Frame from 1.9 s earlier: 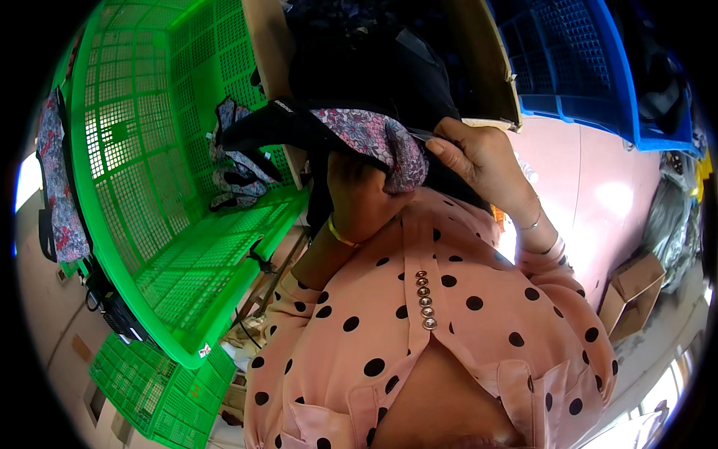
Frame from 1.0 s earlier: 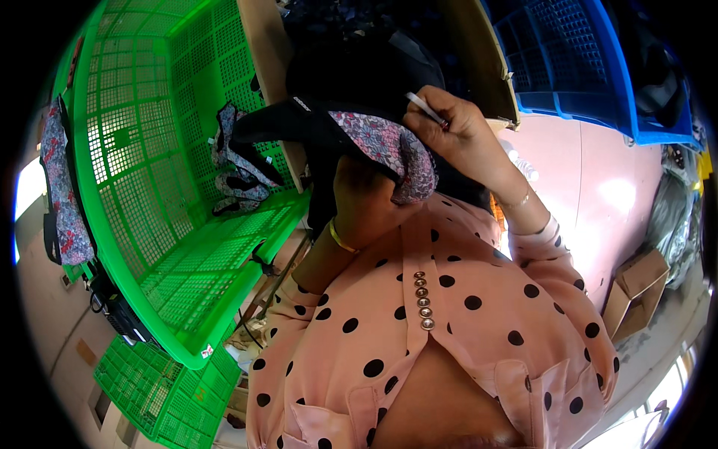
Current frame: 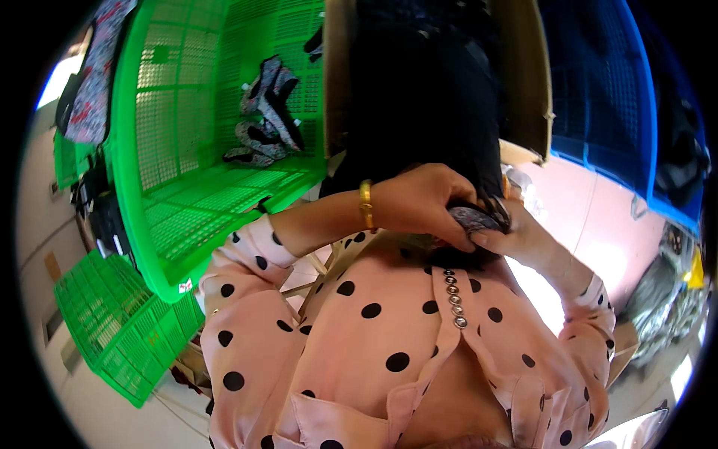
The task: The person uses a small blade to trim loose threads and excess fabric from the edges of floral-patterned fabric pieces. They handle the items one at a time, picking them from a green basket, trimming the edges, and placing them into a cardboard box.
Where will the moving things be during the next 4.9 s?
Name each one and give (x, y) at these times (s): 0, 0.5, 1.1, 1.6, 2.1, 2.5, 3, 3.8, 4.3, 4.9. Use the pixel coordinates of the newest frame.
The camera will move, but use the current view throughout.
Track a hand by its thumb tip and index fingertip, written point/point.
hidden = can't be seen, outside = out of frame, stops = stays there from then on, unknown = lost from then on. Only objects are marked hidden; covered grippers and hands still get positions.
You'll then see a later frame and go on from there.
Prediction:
small metal thread snips: (495, 209) (496, 102) (467, 108) (477, 85) (501, 74) hidden (540, 45) (506, 158) (506, 175) (501, 165)
floral fabric piece with black trim: (473, 224) (469, 132) (459, 114) (460, 89) (480, 87) hidden hidden hidden hidden hidden
floral fabric piece with black trim: hidden hidden hidden hidden hidden (334, 66) (337, 66) (446, 167) (454, 180) (447, 177)
left hand: (467, 248)/(464, 222) (457, 137)/(457, 119) (439, 102)/(441, 82) (438, 94)/(450, 65) (451, 59)/(449, 48) (319, 66)/(314, 65) (333, 77)/(324, 74) (418, 165)/(425, 138) (462, 148)/(457, 144) (462, 129)/(462, 133)
right hand: (471, 240)/(460, 223) (476, 129)/(471, 131) (469, 138)/(470, 101) (468, 96)/(483, 84) (491, 73)/(496, 68) unknown

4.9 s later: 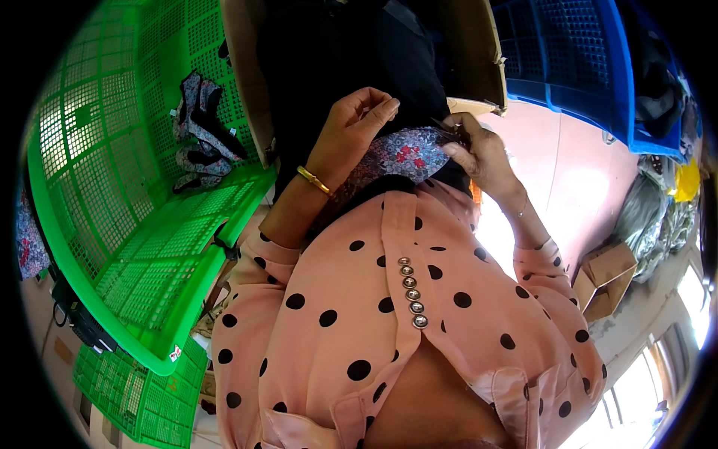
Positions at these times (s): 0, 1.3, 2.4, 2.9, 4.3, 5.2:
small metal thread snips: (453, 131) (493, 79) (480, 25) (415, 94) (391, 87) (415, 53)
floral fabric piece with black trim: (395, 157) (383, 106) (366, 108) (352, 113) (343, 113) (343, 118)
left hand: (397, 105)/(398, 109) (388, 87)/(388, 44) (340, 72)/(335, 40) (315, 75)/(313, 46) (301, 84)/(302, 45) (299, 90)/(304, 49)
right hand: (439, 144)/(449, 134) (471, 81)/(457, 74) (449, 43)/(438, 63) (401, 109)/(413, 90) (378, 108)/(396, 80) (407, 74)/(396, 77)

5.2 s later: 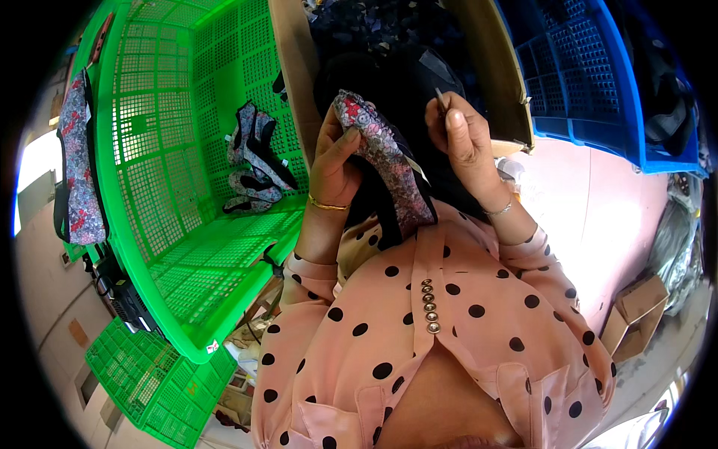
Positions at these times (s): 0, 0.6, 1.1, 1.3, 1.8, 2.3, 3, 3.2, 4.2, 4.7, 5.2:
small metal thread snips: (443, 103) (481, 77) (419, 151) (483, 83) (508, 126) (484, 144) (458, 127) (457, 122) (451, 128) (497, 108) (477, 183)
floral fabric piece with black trim: (388, 157) (387, 161) (392, 164) (389, 160) (389, 147) (424, 144) (401, 151) (399, 151) (429, 163) (438, 170) (461, 232)
left hand: (352, 132)/(355, 97) (353, 137)/(351, 103) (361, 132)/(356, 103) (351, 134)/(349, 101) (343, 190)/(344, 176) (448, 113)/(446, 103) (466, 110)/(461, 107) (462, 105)/(457, 100) (431, 138)/(430, 128) (437, 156)/(441, 144) (433, 208)/(451, 190)
right hand: (437, 122)/(430, 124) (460, 87)/(452, 103) (407, 141)/(414, 129) (455, 98)/(451, 114) (519, 125)/(492, 131) (491, 150)/(485, 160) (458, 136)/(469, 143) (457, 132)/(469, 143) (448, 144)/(467, 130) (487, 133)/(490, 142) (479, 230)/(449, 199)

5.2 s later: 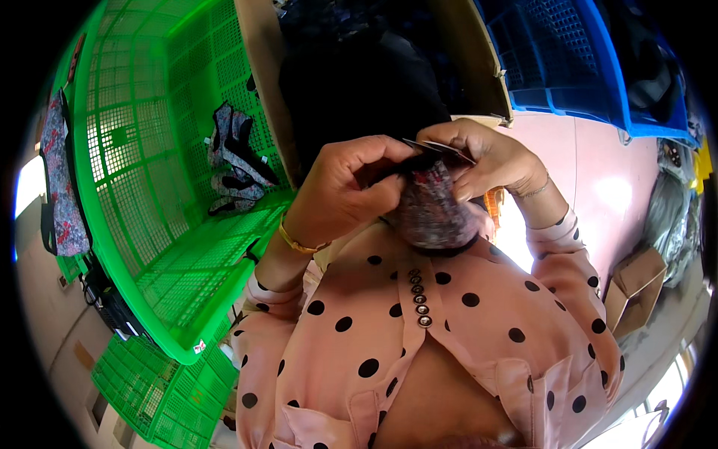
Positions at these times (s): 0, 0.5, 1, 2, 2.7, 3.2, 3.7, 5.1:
small metal thread snips: (443, 150) (409, 160) (403, 146) (421, 114) (435, 120) (430, 110) (430, 108) (428, 184)
floral fabric piece with black trim: (432, 204) (398, 214) (382, 168) (384, 133) (390, 139) (403, 138) (393, 129) (349, 149)
left hand: (400, 183)/(418, 162) (395, 257)/(403, 212) (373, 186)/(376, 164) (349, 104)/(350, 101) (341, 119)/(343, 105) (396, 114)/(396, 103) (392, 95)/(385, 91) (298, 116)/(314, 106)
right hand: (448, 200)/(417, 172) (409, 216)/(401, 185) (395, 186)/(400, 155) (418, 123)/(423, 98) (414, 128)/(423, 115) (403, 122)/(403, 121) (425, 113)/(434, 106) (412, 195)/(412, 147)

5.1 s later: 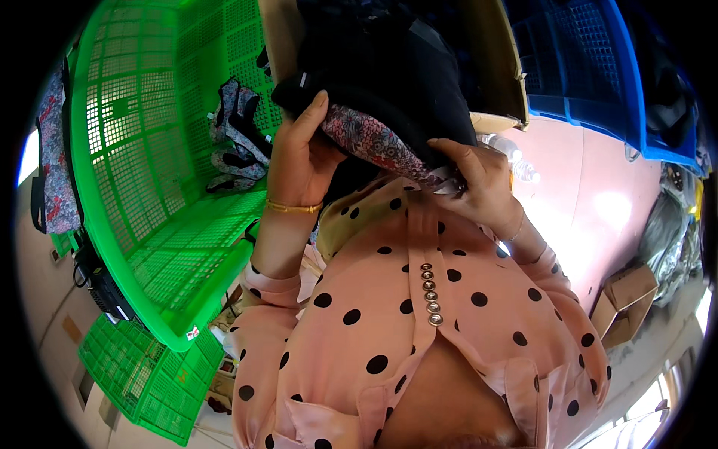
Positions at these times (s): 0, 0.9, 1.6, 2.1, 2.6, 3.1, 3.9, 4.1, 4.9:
small metal thread snips: (447, 180) (478, 173) (460, 163) (451, 192) (480, 184) (440, 32) (464, 81) (445, 48) hidden
floral fabric piece with black trim: (370, 135) (414, 172) (389, 118) (443, 216) (454, 215) (419, 62) (421, 91) (413, 65) hidden
left hand: (319, 94)/(336, 86) (384, 135)/(370, 143) (448, 179)/(416, 150) (439, 243)/(438, 209) (448, 234)/(441, 208) (410, 66)/(404, 53) (401, 114)/(411, 69) (400, 80)/(399, 47) (256, 58)/(251, 58)
right hand: (428, 189)/(435, 141) (456, 186)/(455, 162) (438, 162)/(443, 153) (441, 207)/(434, 163) (453, 226)/(456, 218) (421, 65)/(427, 66) (438, 103)/(450, 85) (428, 60)/(448, 50) unknown

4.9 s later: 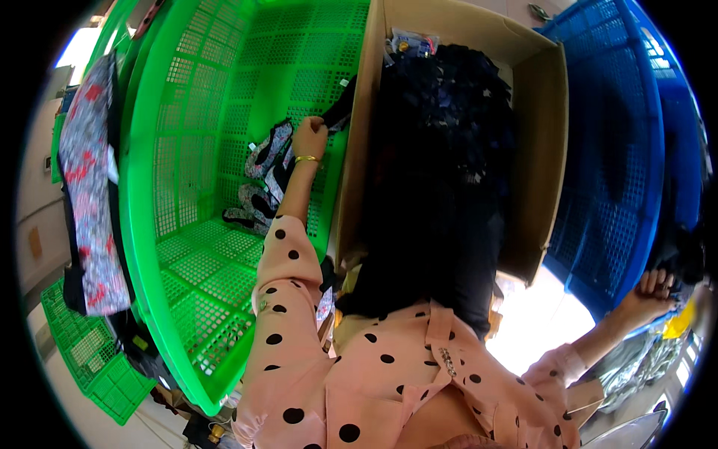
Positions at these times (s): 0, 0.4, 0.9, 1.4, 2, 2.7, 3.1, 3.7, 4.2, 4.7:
small metal thread snips: (671, 290) (538, 210) (560, 225) (490, 311) (479, 321) (466, 315) (479, 325) (474, 338) (486, 329) (528, 318)
floral fabric piece with black trim: (340, 108) (345, 106) (331, 134) (428, 322) (444, 328) (444, 332) (434, 324) (432, 344) (430, 322) (457, 317)
left hand: (325, 125)/(320, 121) (346, 124)/(331, 113) (316, 191)/(323, 174) (375, 332)/(390, 307) (458, 327)/(464, 322) (459, 312)/(456, 309) (453, 316)/(454, 312) (449, 340)/(454, 332) (458, 289)/(464, 281) (466, 321)/(482, 286)
right hand: (673, 283)/(667, 270) (546, 206)/(529, 212) (542, 223)/(539, 211) (468, 326)/(474, 302) (461, 328)/(467, 313) (462, 325)/(483, 322) (460, 337)/(471, 314) (462, 339)/(469, 329) (466, 335)/(476, 322) (521, 325)/(509, 305)

